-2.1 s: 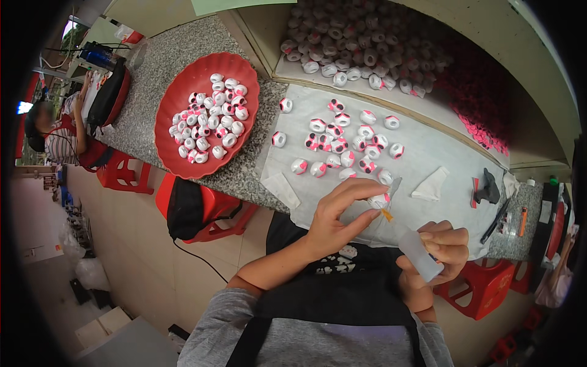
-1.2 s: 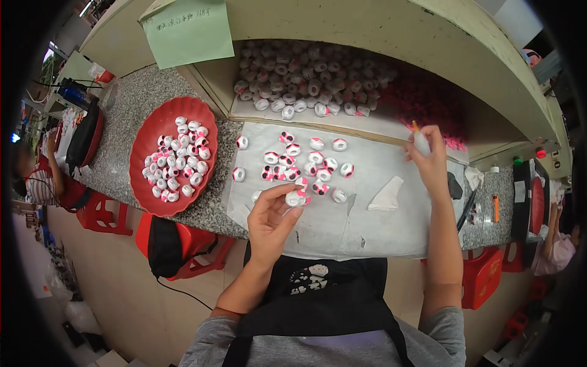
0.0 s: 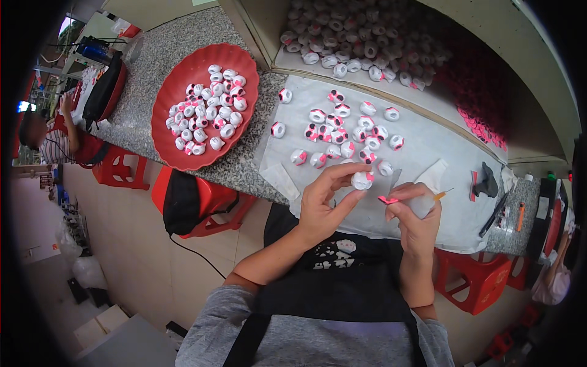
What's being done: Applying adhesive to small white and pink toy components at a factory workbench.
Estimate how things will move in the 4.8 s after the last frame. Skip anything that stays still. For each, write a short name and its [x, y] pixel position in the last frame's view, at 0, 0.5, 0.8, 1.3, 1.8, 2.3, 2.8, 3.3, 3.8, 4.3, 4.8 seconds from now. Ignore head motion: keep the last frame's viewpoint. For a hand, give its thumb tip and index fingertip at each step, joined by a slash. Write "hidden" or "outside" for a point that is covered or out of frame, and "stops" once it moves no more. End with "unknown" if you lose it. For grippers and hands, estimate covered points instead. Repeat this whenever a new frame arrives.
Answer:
translucent glue bottle with orange nozzle: [421, 205] [411, 196] [410, 199] [405, 205] [406, 204] [404, 204] [402, 218] [414, 213] [430, 206] [440, 214] [437, 209]
white and pink toy head: [362, 180] [371, 186] [371, 190] [377, 203] [378, 201] [376, 198] [375, 216] [308, 106] [311, 106] [315, 105] [318, 105]
tiny pink toy sunglasses: [389, 200] [374, 196] [372, 197] hidden hidden hidden hidden hidden hidden hidden hidden
left hand: [361, 195]/[360, 168] [362, 199]/[370, 178] [368, 203]/[373, 183] [370, 214]/[378, 193] [370, 212]/[377, 191] [369, 212]/[374, 191] [372, 227]/[378, 210] [312, 110]/[312, 99] [330, 143]/[322, 139] [416, 53]/[421, 41] [394, 124]/[401, 109]
right hand: [390, 205]/[397, 196] [382, 200]/[389, 194] [382, 199]/[390, 193] [374, 216]/[383, 192] [377, 213]/[383, 188] [378, 210]/[382, 188] [377, 224]/[379, 206] [395, 215]/[394, 199] [410, 206]/[412, 191] [420, 214]/[423, 202] [435, 217]/[441, 195]

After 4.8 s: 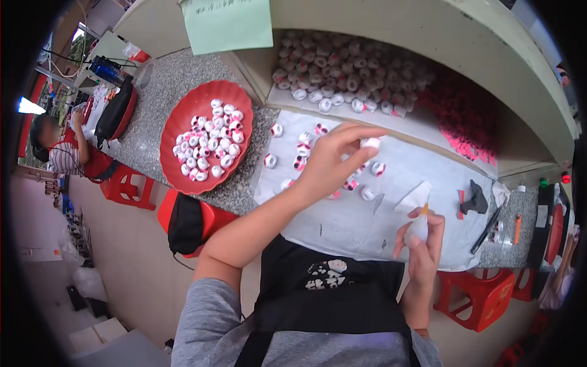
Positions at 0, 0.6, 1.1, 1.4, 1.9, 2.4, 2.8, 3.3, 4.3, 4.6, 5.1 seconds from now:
translucent glue bottle with orange nozzle: [418, 229] [415, 245] [391, 266] [389, 265] [390, 266] [391, 267] [392, 268] [391, 268] [455, 173] [450, 119] [444, 112]
white and pink toy head: [371, 144] [347, 214] [351, 214] [350, 215] [351, 216] [352, 216] [352, 220] [354, 222] [318, 195] [333, 206] [328, 205]
left hand: [371, 152]/[377, 138] [344, 224]/[347, 201] [349, 229]/[348, 202] [350, 230]/[349, 203] [350, 230]/[349, 203] [352, 231]/[351, 204] [350, 233]/[350, 207] [355, 237]/[356, 211] [323, 211]/[315, 184] [336, 221]/[331, 196] [332, 220]/[327, 195]
right hand: [416, 237]/[422, 215] [407, 257]/[432, 233] [365, 278]/[403, 261] [361, 277]/[399, 260] [364, 277]/[404, 260] [369, 276]/[405, 260] [370, 277]/[406, 263] [364, 278]/[403, 265] [443, 177]/[454, 167] [441, 120]/[451, 120] [440, 115]/[447, 106]

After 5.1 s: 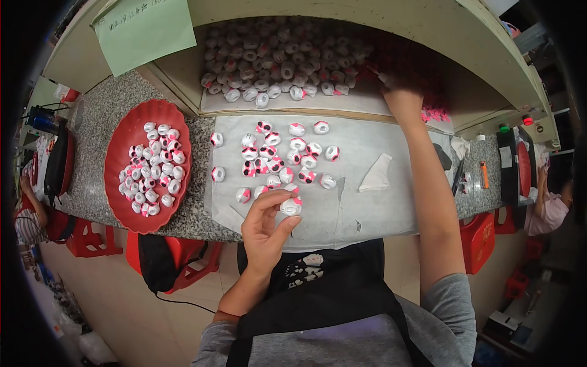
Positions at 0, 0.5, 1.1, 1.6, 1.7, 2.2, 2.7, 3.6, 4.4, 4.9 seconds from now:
translucent glue bottle with orange nozzle: [387, 81] [398, 141] [376, 203] [369, 207] [369, 206] [360, 218] [361, 217] [355, 214] [362, 227] [394, 205]
white and pink toy head: [291, 206] [302, 202] [319, 205] [324, 207] [324, 208] [326, 215] [334, 223] [326, 217] [332, 231] [329, 166]
tiny pink toy sunglasses: hidden [370, 126] [340, 203] [328, 215] [328, 214] [331, 222] hidden hidden hidden [328, 169]
left hand: [299, 221]/[287, 196] [308, 217]/[296, 192] [326, 221]/[315, 193] [322, 219]/[320, 200] [321, 219]/[320, 201] [322, 228]/[322, 207] [327, 234]/[331, 216] [319, 229]/[320, 207] [330, 242]/[330, 229] [330, 108]/[336, 96]
right hand: [383, 85]/[389, 75] [377, 143]/[371, 127] [347, 207]/[354, 201] [338, 216]/[341, 210] [338, 215]/[342, 208] [333, 229]/[337, 205] [333, 233]/[333, 210] [328, 225]/[323, 203] [336, 239]/[334, 219] [373, 206]/[374, 184]

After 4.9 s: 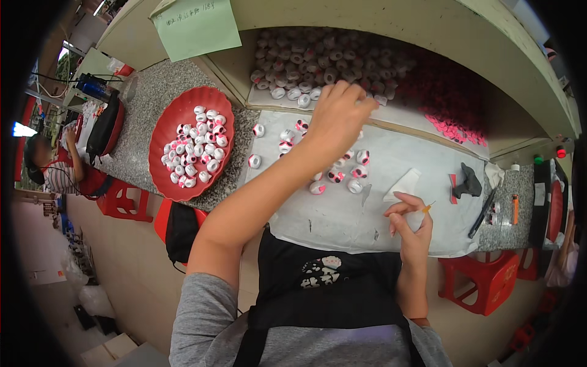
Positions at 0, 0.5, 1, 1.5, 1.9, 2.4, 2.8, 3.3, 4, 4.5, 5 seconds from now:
translucent glue bottle with orange nozzle: [414, 220] [414, 217] [421, 209] [396, 252] [391, 255] [388, 255] [393, 256] [389, 258] [386, 256] [428, 194] [417, 101]
white and pink toy head: hidden hidden [350, 183] [339, 201] [341, 204] [342, 205] [343, 205] [345, 206] [344, 205] [317, 190] [330, 193]
left hand: [366, 117]/[373, 107] [385, 99]/[390, 91] [347, 192]/[352, 177] [338, 215]/[336, 186] [340, 218]/[338, 189] [340, 218]/[339, 191] [341, 219]/[340, 190] [343, 219]/[343, 191] [345, 221]/[345, 194] [320, 206]/[315, 177] [328, 205]/[325, 177]
right hand: [394, 218]/[398, 197] [408, 225]/[416, 209] [416, 221]/[426, 196] [369, 264]/[407, 242] [361, 267]/[398, 247] [364, 265]/[400, 247] [369, 263]/[406, 248] [368, 266]/[406, 252] [363, 265]/[397, 251] [413, 196]/[434, 185] [407, 104]/[420, 96]

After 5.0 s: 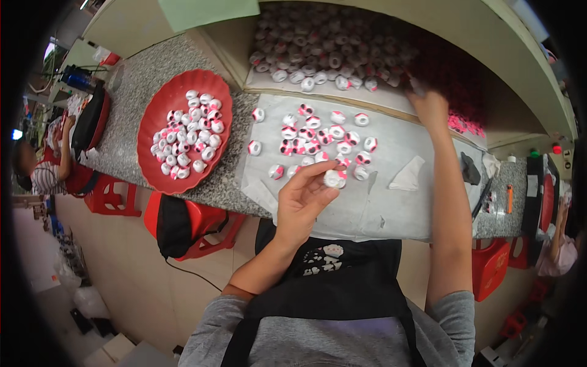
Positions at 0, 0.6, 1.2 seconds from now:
translucent glue bottle with orange nozzle: [417, 87] [399, 194] [394, 199]
white and pink toy head: [336, 179] [342, 180] [353, 195]
left hand: [335, 192]/[330, 163] [341, 195]/[338, 166] [348, 209]/[350, 184]
right hand: [407, 90]/[420, 83] [369, 199]/[373, 191] [363, 203]/[367, 195]

